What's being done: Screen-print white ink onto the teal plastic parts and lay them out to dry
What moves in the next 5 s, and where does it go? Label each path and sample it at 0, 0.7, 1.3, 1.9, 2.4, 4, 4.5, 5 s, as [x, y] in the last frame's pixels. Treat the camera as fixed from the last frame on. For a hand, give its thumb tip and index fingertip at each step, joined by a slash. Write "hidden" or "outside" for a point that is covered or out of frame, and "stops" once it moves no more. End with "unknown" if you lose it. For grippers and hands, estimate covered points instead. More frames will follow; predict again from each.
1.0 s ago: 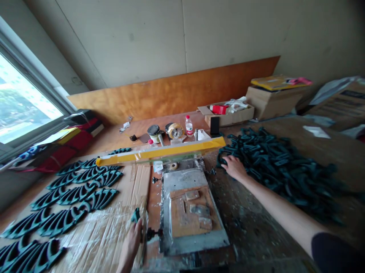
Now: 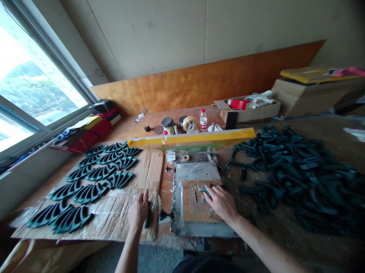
aluminium screen-printing frame with green mesh: [194, 141] [196, 189] [197, 198] [198, 199] [198, 140] [199, 197] stops
small squeegee: [191, 145] [191, 145] [197, 206] [188, 172] hidden [196, 163] [202, 204] [191, 180]
teal plastic handle part: [208, 193] hidden hidden hidden [202, 194] [135, 218] stops
right hand: [207, 192]/[206, 187] [221, 178]/[219, 176] [207, 198]/[206, 204] [194, 177]/[188, 167] [208, 189]/[215, 189] [218, 169]/[216, 164] [208, 198]/[207, 203] [199, 189]/[193, 184]

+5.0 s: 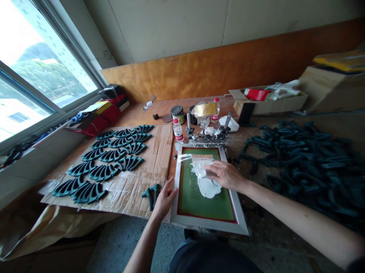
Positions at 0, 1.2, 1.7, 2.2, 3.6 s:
aluminium screen-printing frame with green mesh: [206, 186] [217, 127] [217, 127] [209, 185] [212, 169]
small squeegee: [204, 168] hidden hidden [206, 150] [206, 150]

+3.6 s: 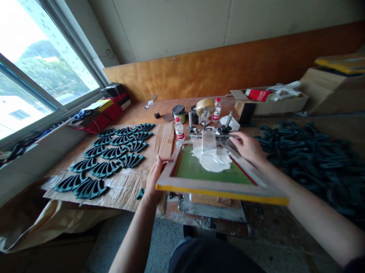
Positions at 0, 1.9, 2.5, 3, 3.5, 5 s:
aluminium screen-printing frame with green mesh: [212, 167] [211, 175] [205, 183] [205, 183] [220, 133] [209, 127]
small squeegee: [209, 142] [209, 142] [208, 183] [212, 175] hidden hidden
teal plastic handle part: hidden hidden hidden hidden [214, 181] [135, 200]
left hand: [161, 157]/[172, 160] [167, 164]/[175, 166] [177, 185]/[176, 179] [178, 185]/[176, 179] [161, 133]/[173, 135] [141, 199]/[136, 204]
right hand: [227, 143]/[226, 139] [235, 164]/[228, 159] [221, 183]/[216, 187] [214, 182]/[209, 180] [226, 161]/[229, 162] unknown

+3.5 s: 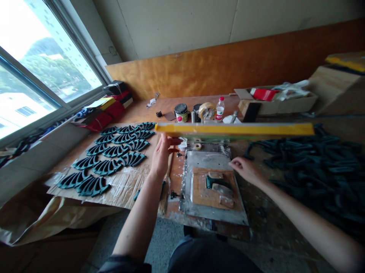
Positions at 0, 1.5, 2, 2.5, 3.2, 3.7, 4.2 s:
aluminium screen-printing frame with green mesh: [225, 133] [214, 127] [214, 127] [214, 127] [224, 125] [211, 184] [209, 183]
small squeegee: hidden hidden hidden hidden hidden [211, 158] [217, 193]
teal plastic handle part: [160, 189] [160, 189] [157, 186] [131, 176] stops
teal plastic handle part: [153, 191] [153, 191] [151, 186] [126, 174] stops
teal plastic handle part: [145, 194] [145, 194] [141, 185] [119, 172] [121, 177] stops
teal plastic handle part: [137, 195] [137, 195] [134, 189] [113, 174] [117, 178] stops
teal plastic handle part: [217, 182] [137, 198] [131, 193] [108, 179] [111, 180] stops
left hand: [163, 132]/[175, 135] [143, 197]/[137, 202] [158, 194]/[151, 188] [130, 183]/[125, 177] [165, 132]/[178, 136] [181, 179]/[177, 171] [180, 181]/[178, 173]

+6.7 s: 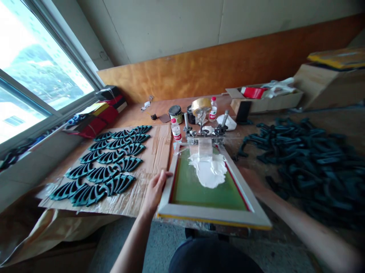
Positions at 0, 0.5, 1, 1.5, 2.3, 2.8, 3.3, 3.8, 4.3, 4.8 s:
aluminium screen-printing frame with green mesh: [207, 180] [203, 182] [204, 183] [216, 150] [218, 125] [218, 125] [207, 184] [205, 183] [205, 183] [217, 130]
small squeegee: [205, 149] [209, 182] [210, 184] [206, 132] [206, 132] [206, 132] [206, 132] [209, 189] [204, 172] hidden
teal plastic handle part: hidden hidden hidden [213, 180] [144, 187] [147, 191] [147, 191] [147, 191] [147, 191] hidden
teal plastic handle part: hidden hidden hidden hidden [282, 196] [215, 178] hidden hidden hidden [213, 181]
left hand: [166, 171]/[172, 173] [176, 187]/[174, 180] [176, 186]/[174, 180] [156, 144]/[168, 146] [153, 184]/[153, 191] [159, 161]/[158, 161] [167, 176]/[172, 174] [176, 188]/[174, 179] [176, 187]/[173, 179] [153, 137]/[167, 137]
right hand: [231, 169]/[229, 168] [216, 180]/[213, 185] [215, 187]/[209, 187] [222, 166]/[226, 167] [256, 172]/[256, 169] [219, 176]/[214, 173] [231, 163]/[228, 162] [218, 185]/[216, 190] [210, 178]/[204, 173] [221, 166]/[228, 168]

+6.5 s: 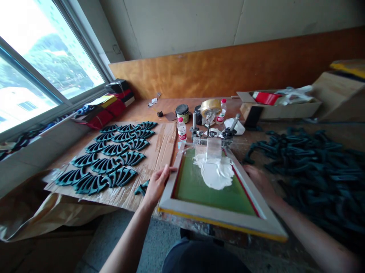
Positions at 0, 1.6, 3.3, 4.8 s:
aluminium screen-printing frame with green mesh: [213, 184] [227, 128] [211, 185] [229, 153]
teal plastic handle part: hidden [216, 184] [135, 196] [135, 196]
left hand: [170, 166]/[177, 169] [164, 130]/[175, 132] [167, 168]/[177, 172] [162, 141]/[175, 143]
right hand: [239, 169]/[236, 168] [223, 176]/[230, 178] unknown

